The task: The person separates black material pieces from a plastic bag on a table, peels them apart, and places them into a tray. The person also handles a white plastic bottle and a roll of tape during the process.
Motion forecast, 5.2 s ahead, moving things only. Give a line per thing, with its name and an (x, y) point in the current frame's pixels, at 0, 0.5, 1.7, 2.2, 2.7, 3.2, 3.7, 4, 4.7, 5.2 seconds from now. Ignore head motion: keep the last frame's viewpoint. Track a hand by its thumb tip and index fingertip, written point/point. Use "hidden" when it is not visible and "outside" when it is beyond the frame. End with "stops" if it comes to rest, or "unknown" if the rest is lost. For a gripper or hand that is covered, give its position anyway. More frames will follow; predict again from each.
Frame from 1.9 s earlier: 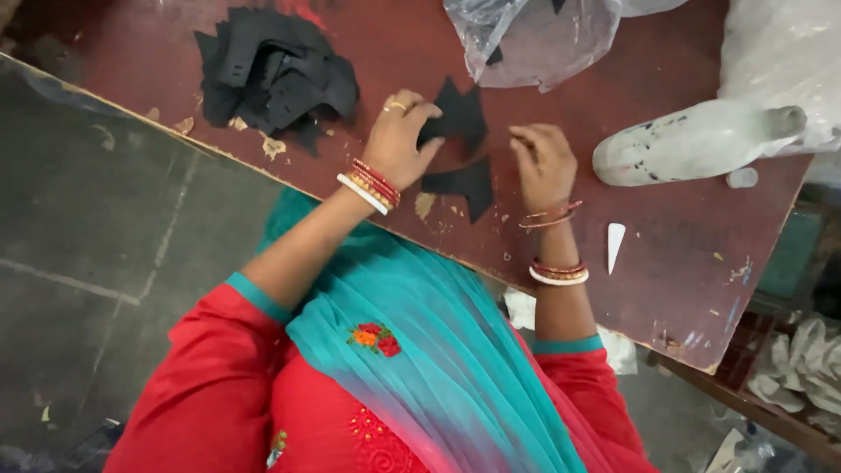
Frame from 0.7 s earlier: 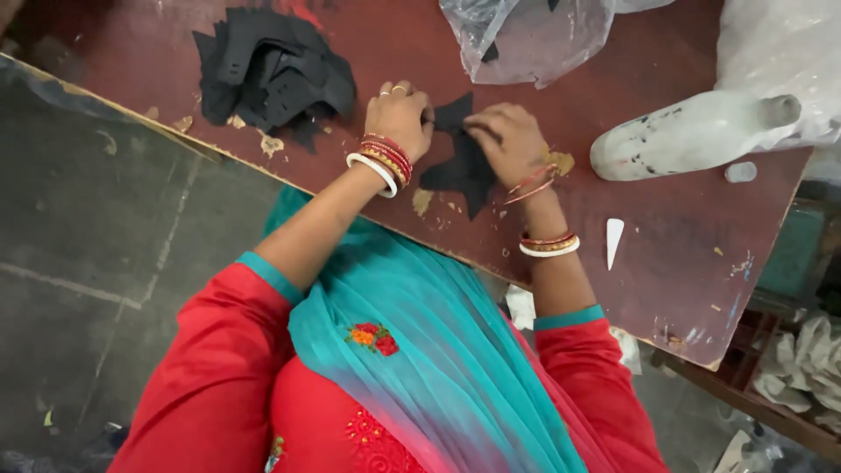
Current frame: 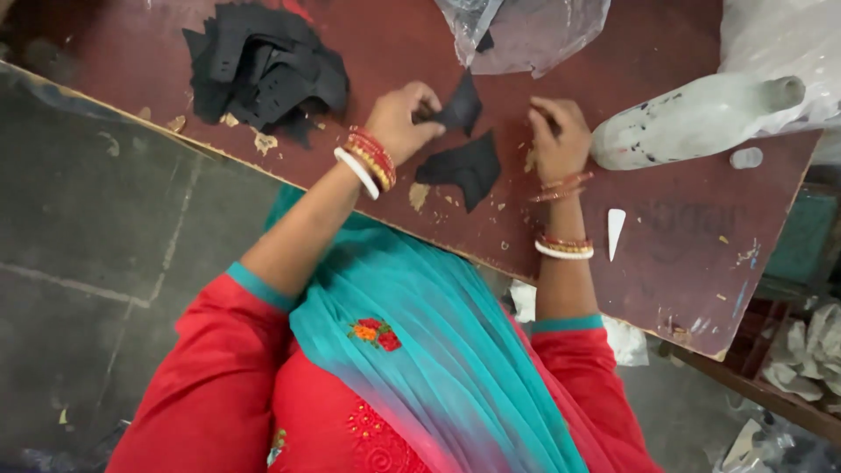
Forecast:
large stack of black fabric pieces: (265, 66) (265, 66) (311, 101) (315, 86) (333, 77) (360, 91) (372, 64) (370, 76) (352, 80) (348, 93)
black fabric cutout: (457, 108) (477, 173) hidden hidden hidden hidden hidden hidden hidden hidden
black fabric cutout: (465, 167) (470, 190) hidden hidden hidden hidden hidden hidden hidden hidden
small dark applicator stick: (549, 122) (545, 139) hidden hidden hidden hidden hidden hidden hidden hidden
left hand: (438, 135)/(432, 112) (452, 177)/(466, 146) (323, 61)/(287, 76) (348, 85)/(309, 65) (349, 107)/(320, 28) (366, 121)/(351, 55) (381, 108)/(360, 20) (375, 112)/(357, 24) (372, 116)/(340, 27) (378, 130)/(331, 34)
right hand: (532, 113)/(535, 99) (532, 134)/(537, 119) (333, 89)/(339, 60) (346, 92)/(349, 49) (360, 91)/(364, 42) (382, 114)/(370, 91) (386, 99)/(376, 47) (390, 103)/(395, 27) (355, 118)/(366, 15) (353, 127)/(366, 31)

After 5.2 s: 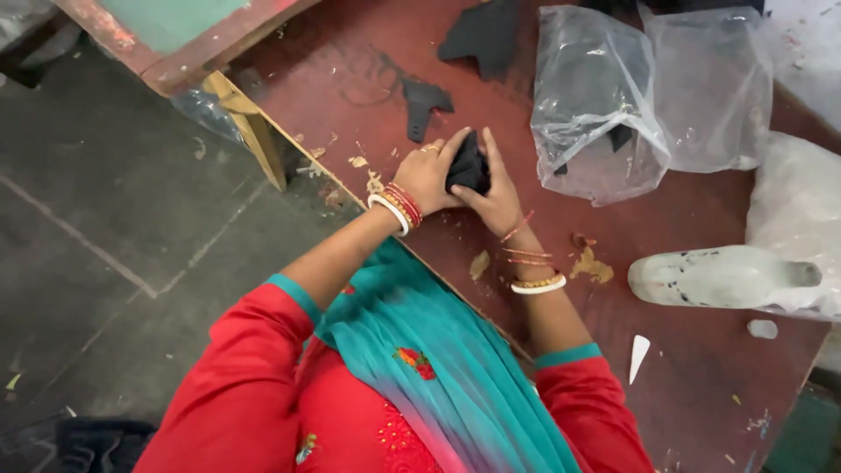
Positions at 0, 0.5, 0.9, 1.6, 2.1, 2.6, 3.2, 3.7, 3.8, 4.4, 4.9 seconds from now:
large stack of black fabric pieces: (467, 167) (468, 183) (484, 207) (485, 194) (493, 185) (504, 170) (497, 191) (511, 181) (508, 187) (506, 154) (515, 182)
black fabric cutout: (422, 102) (422, 102) (432, 109) (487, 172) hidden hidden hidden hidden hidden hidden hidden
left hand: (468, 201)/(463, 120) (474, 214)/(474, 150) (481, 236)/(480, 176) (479, 228)/(472, 176) (492, 225)/(478, 134) (493, 197)/(508, 122) (478, 226)/(488, 149) (497, 212)/(498, 158) (494, 223)/(493, 163) (505, 197)/(482, 143) (505, 231)/(484, 146)
right hand: (451, 192)/(490, 127) (475, 125)/(478, 95) (446, 114)/(452, 89) (507, 171)/(493, 167) (520, 171)/(505, 140) (491, 191)/(524, 137) (497, 215)/(513, 161) (497, 211)/(526, 149) (498, 212)/(523, 155) (516, 201)/(524, 175) (509, 206)/(512, 177)

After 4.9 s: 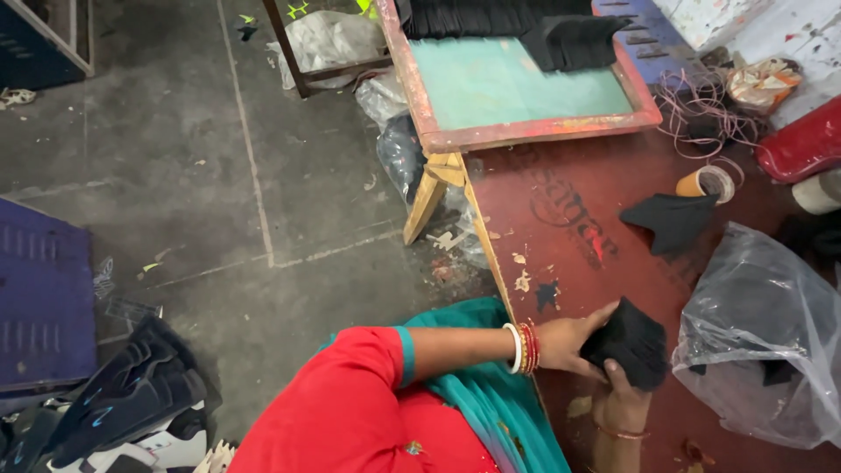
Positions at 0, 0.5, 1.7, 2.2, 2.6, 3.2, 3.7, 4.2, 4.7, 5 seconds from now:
large stack of black fabric pieces: (628, 344) (614, 343) (588, 337) (583, 298) (579, 254) (578, 251) (551, 83) (508, 66) (505, 60) (518, 59)
left hand: (602, 382)/(614, 300) (599, 373)/(616, 311) (573, 367)/(582, 312) (571, 324)/(574, 268) (576, 285)/(567, 227) (573, 274)/(573, 209) (524, 219)/(522, 215) (516, 225)/(516, 219) (513, 95)/(485, 75) (509, 78)/(486, 44)
right hand: (612, 363)/(625, 339) (586, 361)/(607, 339) (580, 367)/(602, 339) (574, 321)/(593, 295) (561, 278)/(573, 249) (575, 280)/(592, 250) (546, 103)/(570, 83) (507, 89)/(530, 68) (499, 86)/(537, 59) (507, 91)/(543, 61)

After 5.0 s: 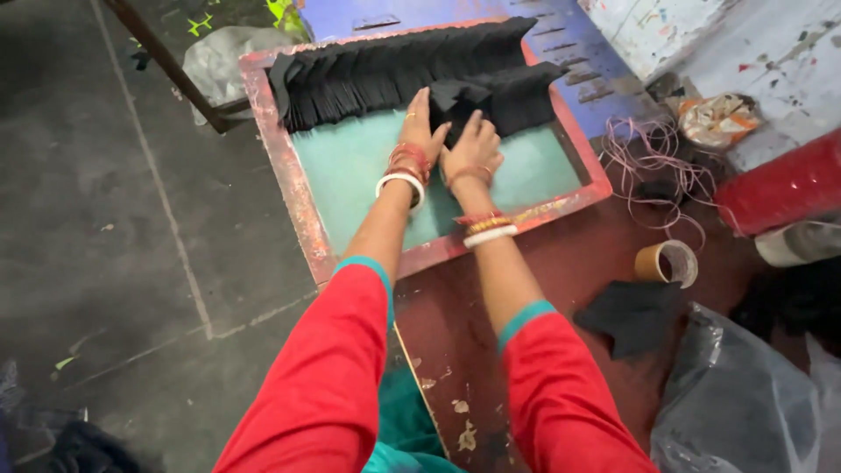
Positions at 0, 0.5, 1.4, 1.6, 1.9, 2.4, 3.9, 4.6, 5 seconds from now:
left hand: (448, 123)/(421, 86) (468, 103)/(445, 55) (474, 94)/(476, 69) (486, 95)/(477, 63) (480, 87)/(477, 65) (477, 91)/(486, 69) (489, 133)/(502, 95) (473, 137)/(499, 129) (493, 160)/(520, 131)
right hand: (444, 140)/(482, 110) (493, 251)/(504, 218) (498, 248)/(508, 221) (498, 249)/(507, 221) (496, 249)/(506, 221) (496, 248)/(506, 220) (504, 254)/(512, 226) stops

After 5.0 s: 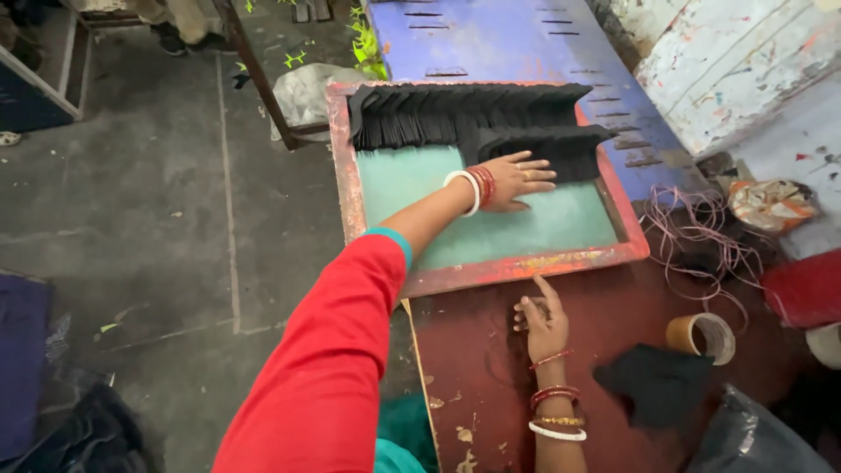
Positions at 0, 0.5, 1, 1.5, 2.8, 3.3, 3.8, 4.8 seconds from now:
small stack of black fabric pieces: (654, 384) (654, 384) (654, 384) (654, 384) (673, 467) outside outside outside
small dark applicator stick: hidden hidden (535, 429) outside hidden hidden hidden hidden
left hand: (525, 210)/(555, 187) (574, 408)/(592, 399) outside outside outside/(679, 455) outside outside outside
right hand: (525, 300)/(536, 276) (528, 291)/(538, 267) (521, 427)/(522, 405) outside outside outside outside outside

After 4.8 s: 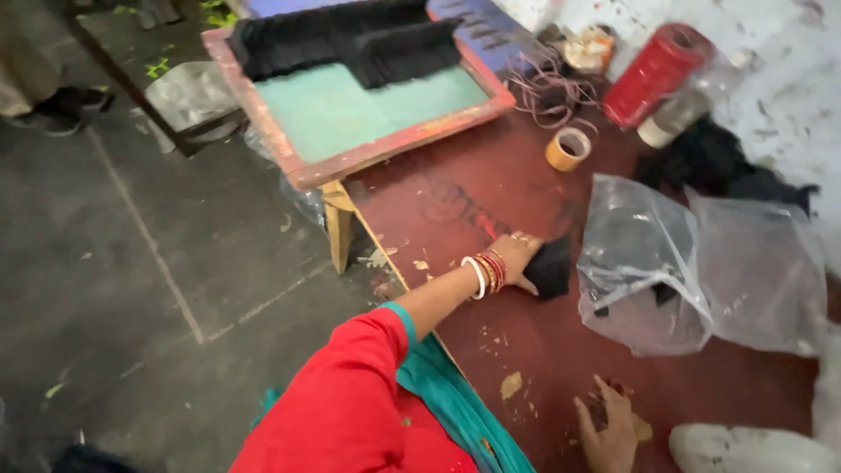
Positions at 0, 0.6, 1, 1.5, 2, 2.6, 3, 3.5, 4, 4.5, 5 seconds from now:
small stack of black fabric pieces: (548, 267) (533, 260) (563, 274) (557, 290) (557, 290) (557, 290) (557, 290) (563, 296) stops
white plastic bottle: (749, 451) (749, 451) (749, 451) outside outside outside (792, 463) (780, 456) stops
black fabric cutout: hidden hidden hidden hidden hidden hidden hidden hidden (535, 371) (520, 363) (481, 279)
small dark applicator stick: hidden hidden (652, 400) outside outside outside outside (683, 468) (584, 390) (541, 371) (591, 410)
left hand: (536, 295)/(539, 245) (545, 299)/(565, 253) (596, 322)/(618, 277) outside/(820, 452) outside outside (737, 420)/(774, 388) (572, 345)/(583, 292) (519, 369)/(528, 350) (513, 367)/(523, 351) (491, 311)/(491, 276)
right hand: (581, 401)/(597, 379) (626, 422)/(637, 407) (650, 402)/(648, 388) outside outside outside outside outside (576, 386)/(578, 371) (542, 375)/(543, 362) (582, 402)/(584, 391)

